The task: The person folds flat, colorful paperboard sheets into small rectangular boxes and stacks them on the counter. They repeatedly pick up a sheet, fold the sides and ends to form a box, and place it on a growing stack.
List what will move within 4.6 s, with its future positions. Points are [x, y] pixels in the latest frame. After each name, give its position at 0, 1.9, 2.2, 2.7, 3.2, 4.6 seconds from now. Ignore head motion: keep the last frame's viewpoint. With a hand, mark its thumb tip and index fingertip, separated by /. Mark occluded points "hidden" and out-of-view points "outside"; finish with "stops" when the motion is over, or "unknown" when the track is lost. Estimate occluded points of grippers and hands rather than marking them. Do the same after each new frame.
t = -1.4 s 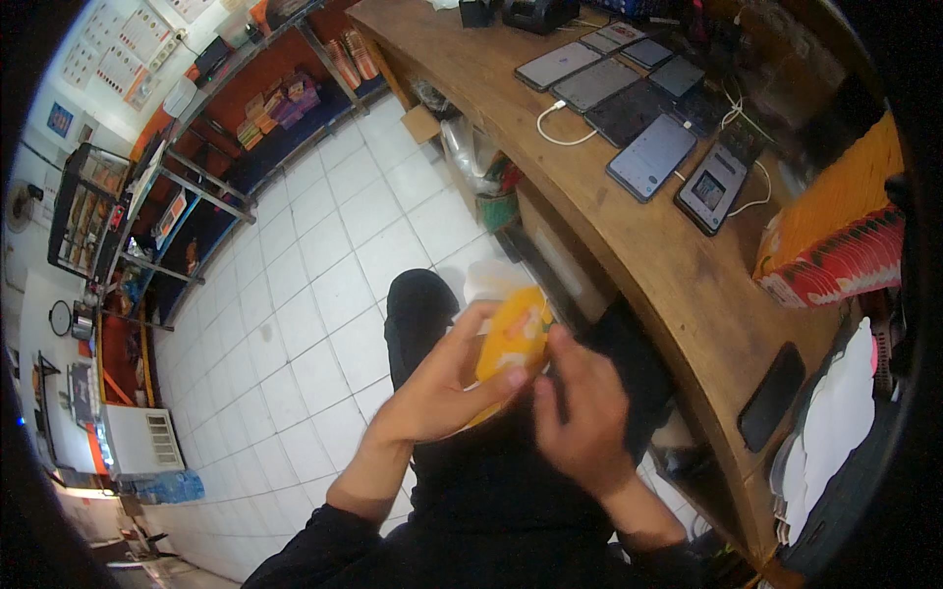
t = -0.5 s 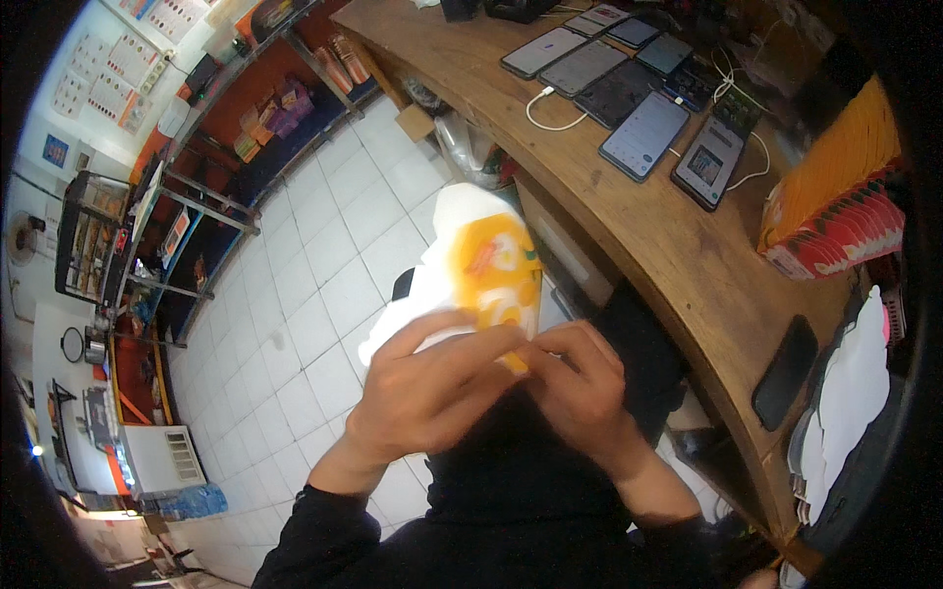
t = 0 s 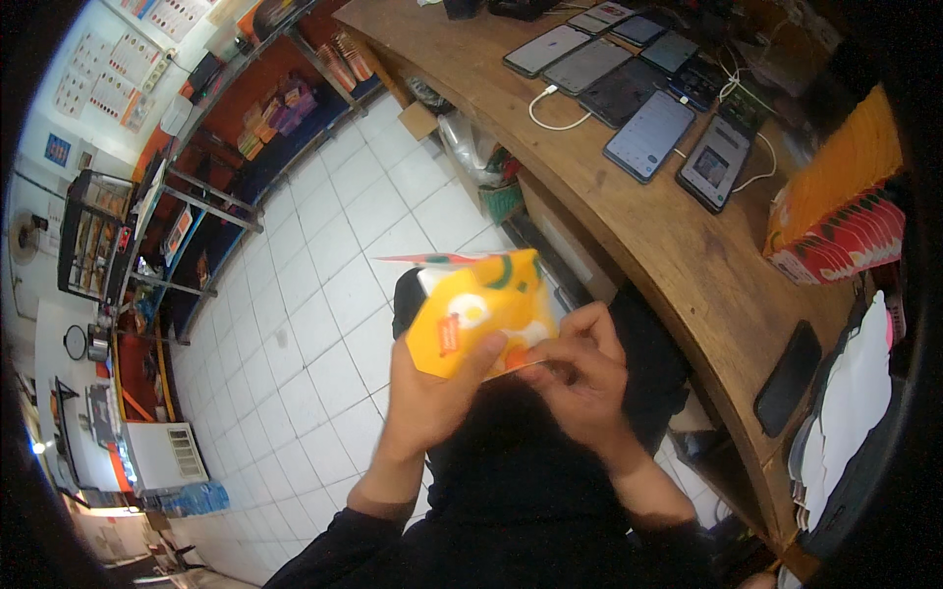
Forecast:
colorful paperboard box: [479, 312] [589, 290] [580, 285] [509, 290] [488, 324] [524, 329]
left hand: [499, 337]/[490, 310] [507, 379]/[507, 319] [529, 336]/[528, 312] [543, 389]/[578, 366] [507, 354]/[499, 317] [560, 378]/[558, 337]
right hand: [512, 376]/[528, 354] [613, 332]/[568, 330] [595, 336]/[556, 338] [546, 376]/[547, 338] [539, 399]/[536, 382] [544, 403]/[578, 280]

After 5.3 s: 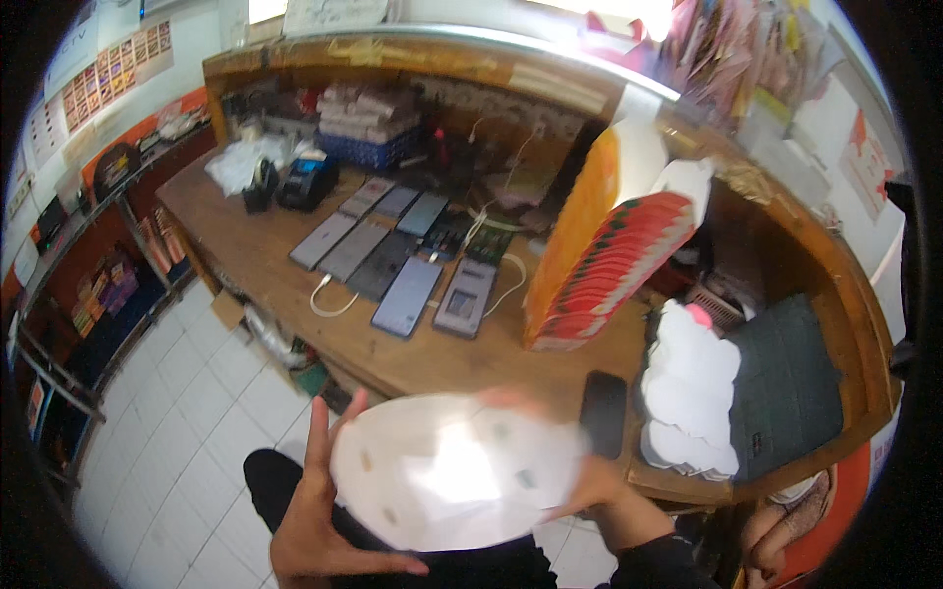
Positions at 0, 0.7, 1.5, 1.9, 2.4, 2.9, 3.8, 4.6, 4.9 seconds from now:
colorful paperboard box: [457, 471] [670, 155] [643, 168] [639, 173] [638, 172] [630, 174] [600, 144] [648, 168] [648, 168]
colorful paperboard box: hidden hidden hidden hidden hidden hidden [701, 364] [789, 388] [627, 429]
stack of nested paperboard boxes: [607, 253] [607, 253] [596, 258] [595, 260] [601, 257] [602, 259] [575, 237] [607, 252] [607, 252]
left hand: [428, 571]/[313, 387] [674, 176]/[611, 58] [637, 186]/[599, 105] [623, 195]/[582, 119] [650, 168]/[602, 123] [637, 177]/[592, 127] [582, 300]/[561, 234] [626, 427]/[638, 327] [581, 452]/[577, 415]
right hand: [502, 515]/[482, 390] [683, 221]/[685, 139] [692, 199]/[668, 146] [692, 203]/[659, 151] [701, 174]/[672, 143] [689, 173]/[660, 145] [659, 387]/[677, 329] [831, 354]/[825, 342] [698, 327]/[701, 293]

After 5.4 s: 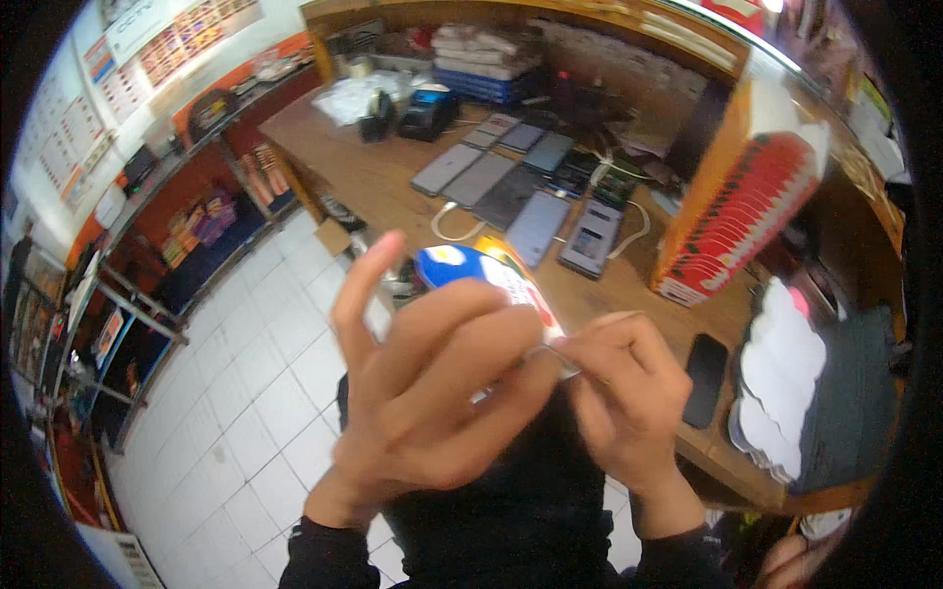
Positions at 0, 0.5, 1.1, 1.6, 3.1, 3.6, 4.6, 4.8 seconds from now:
colorful paperboard box: [486, 294] [471, 376] [488, 392] [492, 378] [430, 439] [439, 439] [457, 427] [467, 442]
left hand: [528, 375]/[499, 364] [469, 391]/[484, 371] [469, 395]/[490, 365] [488, 416]/[490, 372] [420, 418]/[410, 400] [447, 435]/[436, 410] [460, 459]/[460, 419] [438, 463]/[438, 447]
right hand: [560, 370]/[562, 340] [526, 362]/[505, 338] [549, 389]/[521, 366] [511, 391]/[508, 347] [466, 408]/[463, 405] [487, 435]/[457, 425] [482, 421]/[485, 394] [488, 397]/[493, 397]

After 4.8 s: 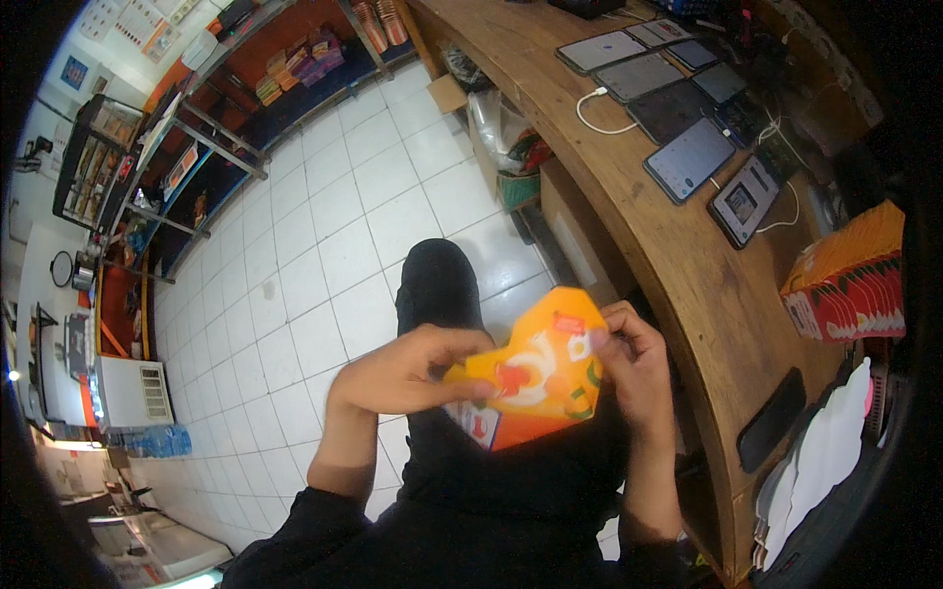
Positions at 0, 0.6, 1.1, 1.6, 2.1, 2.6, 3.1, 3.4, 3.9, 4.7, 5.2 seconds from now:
colorful paperboard box: [533, 375] [465, 274] [462, 310] [479, 299] [475, 302] [467, 300] [453, 307] [454, 303] [461, 317] [533, 266] [466, 296]
left hand: [494, 397]/[500, 374] [497, 385]/[518, 363] [474, 365]/[466, 321] [494, 333]/[492, 311] [490, 334]/[490, 319] [473, 333]/[479, 309] [509, 371]/[499, 313] [505, 367]/[494, 312] [500, 403]/[494, 371] [509, 338]/[499, 303] [507, 392]/[502, 376]
right hand: [581, 336]/[585, 337] [505, 373]/[507, 339] [502, 389]/[498, 372] [508, 341]/[525, 345] [514, 338]/[531, 354] [510, 340]/[528, 358] [501, 353]/[521, 345] [513, 343]/[539, 336] [512, 381]/[530, 338] [536, 368]/[536, 360] [512, 384]/[504, 355]

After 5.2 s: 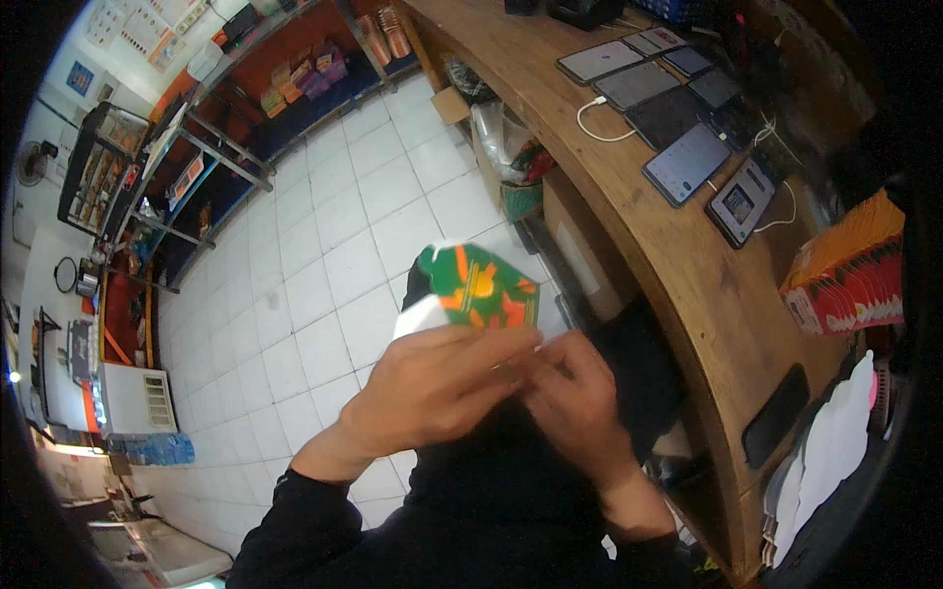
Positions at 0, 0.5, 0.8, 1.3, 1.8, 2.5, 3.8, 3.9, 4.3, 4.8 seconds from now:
colorful paperboard box: [474, 297] [481, 325] [492, 313] [517, 303] [500, 305] [530, 330] hidden hidden hidden hidden
stack of nested paperboard boxes: [850, 277] [850, 277] [850, 277] [850, 277] [850, 277] [850, 277] [850, 277] [850, 277] [868, 253] [886, 264]
left hand: [515, 390]/[510, 372] [497, 380]/[485, 329] [514, 360]/[499, 319] [536, 350]/[533, 321] [549, 383]/[546, 329] [555, 406]/[555, 363] unknown
right hand: [519, 384]/[511, 354] [527, 398]/[519, 379] [529, 382]/[529, 364] [548, 353]/[571, 359] [552, 351]/[571, 342] [557, 391]/[600, 290] unknown

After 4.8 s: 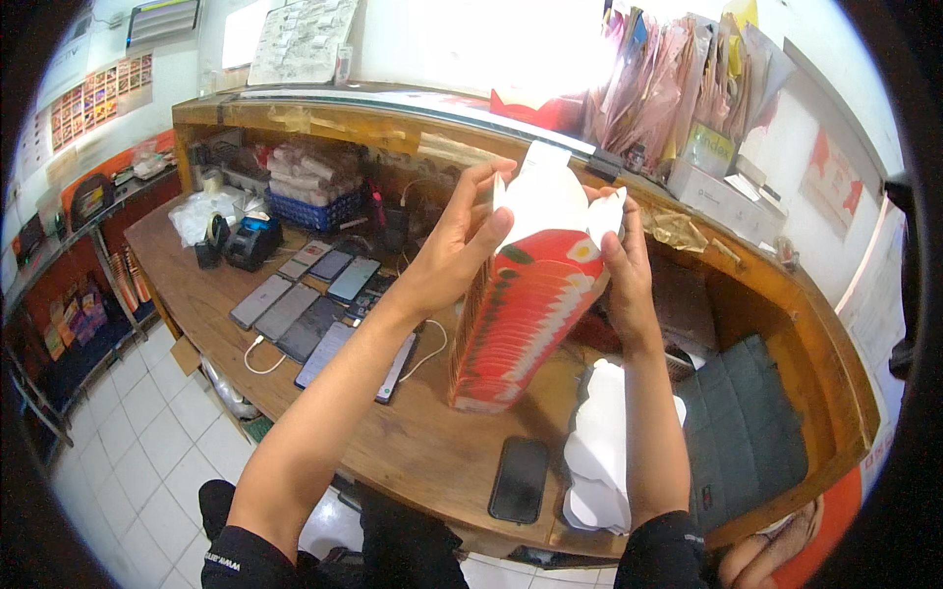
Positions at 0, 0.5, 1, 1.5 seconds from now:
colorful paperboard box: [557, 221] [543, 228] [534, 226] [534, 226]
colorful paperboard sheet: hidden hidden [626, 426] [647, 429]
left hand: [522, 217]/[511, 162] [509, 220]/[511, 180] [414, 375]/[382, 289] [356, 474]/[351, 411]
right hand: [601, 236]/[601, 192] [593, 252]/[590, 204] [569, 478]/[595, 425] [685, 409]/[686, 404]

